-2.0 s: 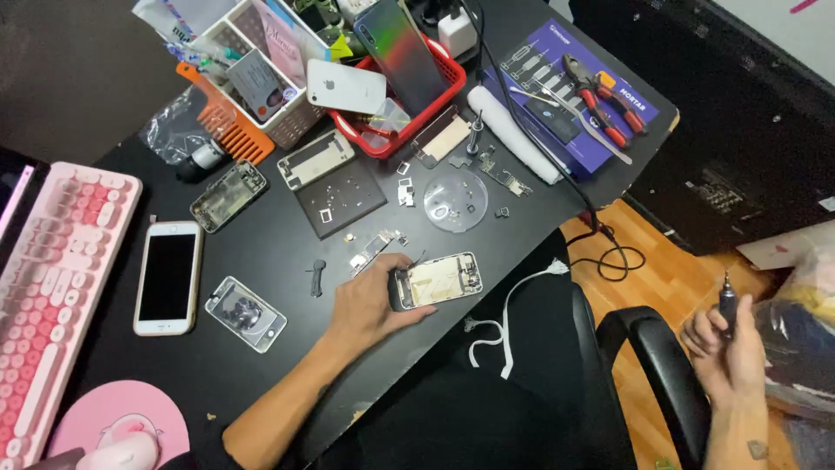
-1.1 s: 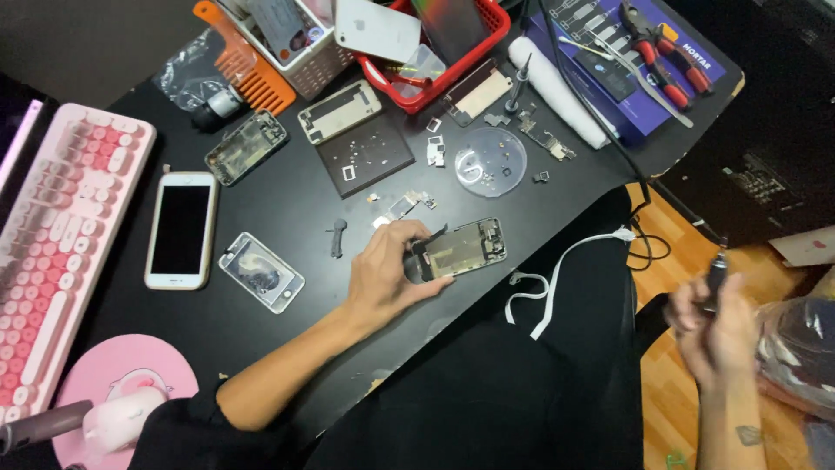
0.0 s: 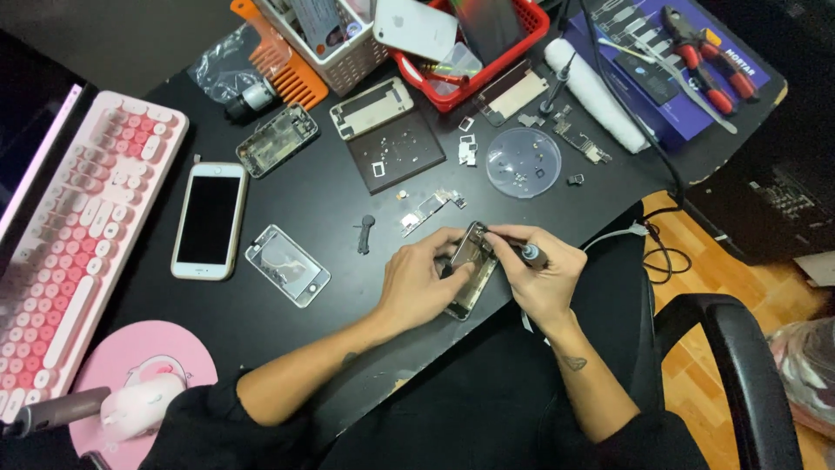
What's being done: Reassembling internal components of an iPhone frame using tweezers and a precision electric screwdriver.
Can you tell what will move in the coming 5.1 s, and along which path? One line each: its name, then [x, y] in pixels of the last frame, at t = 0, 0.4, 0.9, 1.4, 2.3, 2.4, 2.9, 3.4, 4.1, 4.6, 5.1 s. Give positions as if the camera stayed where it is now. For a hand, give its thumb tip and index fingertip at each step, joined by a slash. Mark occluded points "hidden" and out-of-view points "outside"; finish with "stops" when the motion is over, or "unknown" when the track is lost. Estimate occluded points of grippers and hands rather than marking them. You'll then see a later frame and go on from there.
opened iPhone frame: [471, 272] [469, 270] [471, 273] [470, 271] [472, 276] [472, 275] [473, 277] [470, 277] [479, 287] stops
gray precision screwdriver: [530, 255] [538, 261] [555, 254] [559, 263] [517, 338] [515, 338] [562, 328] [547, 331] [519, 364] [521, 374] [519, 367]
left hand: [468, 273]/[468, 242] [463, 273]/[468, 242] [464, 270]/[466, 238] [465, 272]/[466, 240] [472, 274]/[476, 245] [473, 277]/[476, 246] [471, 278]/[477, 248] [472, 278]/[479, 249] [482, 287]/[486, 261] [479, 294]/[482, 272] [479, 294]/[482, 265]
right hand: [485, 225]/[509, 260] [489, 230]/[529, 276] [493, 238]/[545, 276] [490, 242]/[545, 279] [486, 259]/[520, 309] [487, 258]/[518, 308] [503, 254]/[547, 310] [496, 251]/[539, 310] [496, 269]/[521, 316] [497, 287]/[519, 323] [493, 273]/[520, 321]

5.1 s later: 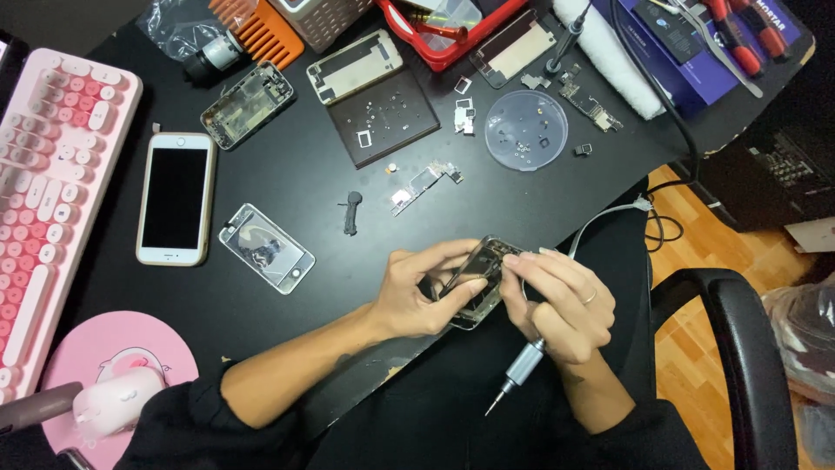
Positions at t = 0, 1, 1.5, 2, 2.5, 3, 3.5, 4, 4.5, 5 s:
gray precision screwdriver: [526, 363] [566, 341] [533, 349] [548, 352] [561, 346] [568, 348] [565, 360] [555, 361] [533, 372] [543, 377]
right hand: [498, 260]/[526, 311] [501, 253]/[555, 315] [500, 248]/[535, 318] [496, 255]/[535, 321] [498, 251]/[540, 318] [494, 256]/[547, 319] [488, 265]/[548, 328] [493, 261]/[538, 327] [484, 261]/[527, 333] [486, 264]/[529, 335]

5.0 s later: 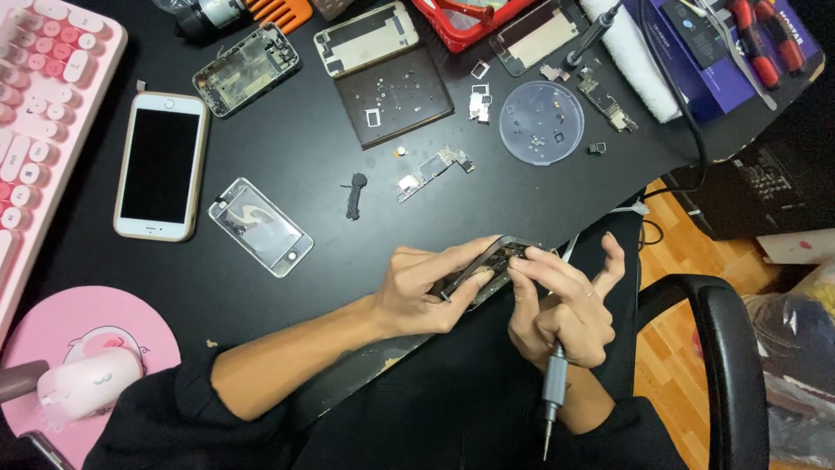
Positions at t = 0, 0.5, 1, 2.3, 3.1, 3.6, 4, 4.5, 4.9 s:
gray precision screwdriver: [556, 379] [558, 377] [549, 374] [555, 384] [547, 374] [543, 368] [538, 369] [562, 370] [585, 355]
left hand: [481, 271]/[494, 247] [481, 273]/[494, 247] [488, 274]/[495, 245] [488, 278]/[495, 249] [487, 275]/[495, 241] [487, 269]/[492, 230] [485, 271]/[491, 233] [484, 271]/[492, 232] [489, 273]/[497, 237]
right hand: [503, 260]/[540, 335] [513, 262]/[544, 334] [502, 263]/[545, 335] [503, 268]/[541, 338] [499, 258]/[539, 334] [500, 254]/[539, 333] [501, 256]/[535, 328] [498, 269]/[559, 328] [513, 250]/[565, 321]

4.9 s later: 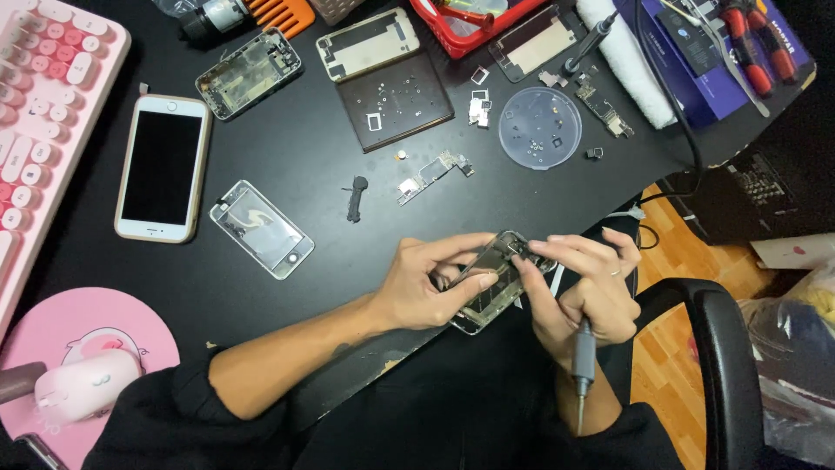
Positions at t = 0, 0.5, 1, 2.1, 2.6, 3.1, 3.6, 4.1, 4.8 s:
opened iPhone frame: [492, 282] [494, 283] [492, 280] [476, 293] [468, 295] [473, 295] [469, 302] [472, 300] [484, 264]
gray precision screwdriver: [583, 356] [639, 303] [642, 328] [529, 359] [518, 365] [554, 362] [589, 345] [590, 343] [605, 257]
left hand: [488, 276]/[496, 240] [487, 279]/[496, 243] [485, 273]/[491, 237] [487, 266]/[490, 243] [485, 262]/[484, 250] [490, 260]/[492, 247] [477, 269]/[493, 251] [479, 270]/[495, 252] [466, 232]/[476, 209]
right hand: [512, 253]/[564, 324] [526, 250]/[585, 297] [540, 252]/[591, 307] [516, 254]/[536, 319] [496, 269]/[523, 321] [493, 266]/[546, 329] [493, 278]/[551, 323] [492, 281]/[554, 323] [556, 238]/[565, 286]

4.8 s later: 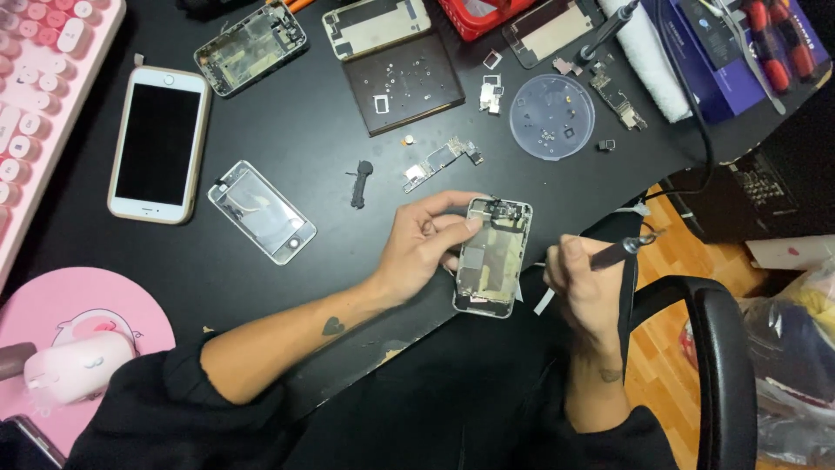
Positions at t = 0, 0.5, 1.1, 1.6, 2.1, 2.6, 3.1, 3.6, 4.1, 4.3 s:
opened iPhone frame: [493, 257] [486, 259] [491, 244] [491, 241] [491, 242] [494, 247] [498, 274] [496, 291] [486, 302] [484, 303]
gray precision screwdriver: [616, 253] [584, 253] [582, 249] [580, 264] [578, 263] [580, 269] [598, 319] [596, 345] [532, 366] [523, 370]
left hand: [476, 224]/[487, 200] [468, 215]/[485, 197] [470, 213]/[481, 180] [473, 209]/[482, 177] [477, 214]/[481, 179] [480, 219]/[487, 183] [489, 247]/[540, 228] [494, 277]/[541, 256] [481, 270]/[539, 267] [477, 270]/[535, 268]
right hand: [567, 232]/[573, 282] [603, 238]/[560, 270] [561, 256]/[553, 287] [518, 269]/[562, 292] [515, 262]/[559, 292] [516, 270]/[561, 297] [532, 282]/[566, 325] [528, 274]/[538, 267] [509, 292]/[507, 292] [510, 308]/[504, 294]

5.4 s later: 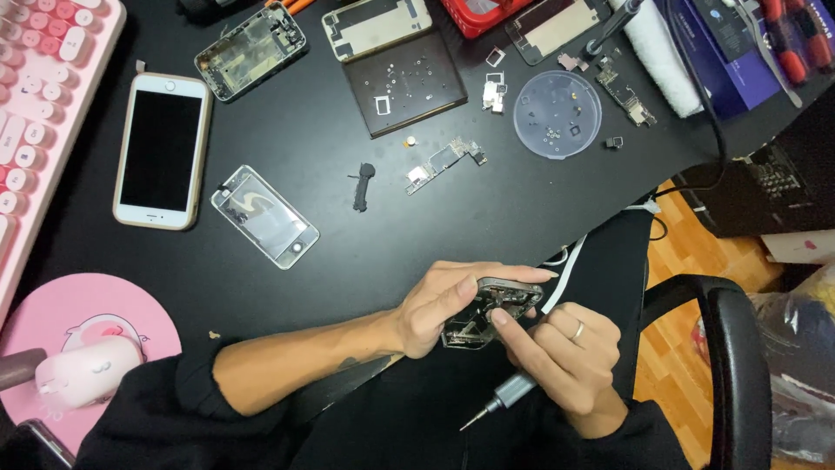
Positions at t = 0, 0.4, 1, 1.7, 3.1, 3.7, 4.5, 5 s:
opened iPhone frame: [485, 313] [486, 319] [496, 340] [501, 355] [497, 358] [485, 326] [473, 289] [472, 284]
gray precision screwdriver: [514, 389] [511, 393] [517, 427] [532, 438] [529, 442] [572, 357] [560, 257] [548, 253]
left hand: [476, 278]/[541, 275] [474, 275]/[537, 281] [487, 290]/[535, 324] [494, 299]/[553, 321] [491, 302]/[518, 348] [484, 262]/[553, 276] [473, 219]/[513, 272] [473, 220]/[501, 249]
right hand: [507, 330]/[497, 311] [503, 319]/[491, 314] [513, 350]/[490, 337] [515, 363]/[504, 349] [508, 367]/[497, 357] [536, 280]/[535, 279] [512, 235]/[510, 229] [511, 218]/[511, 218]

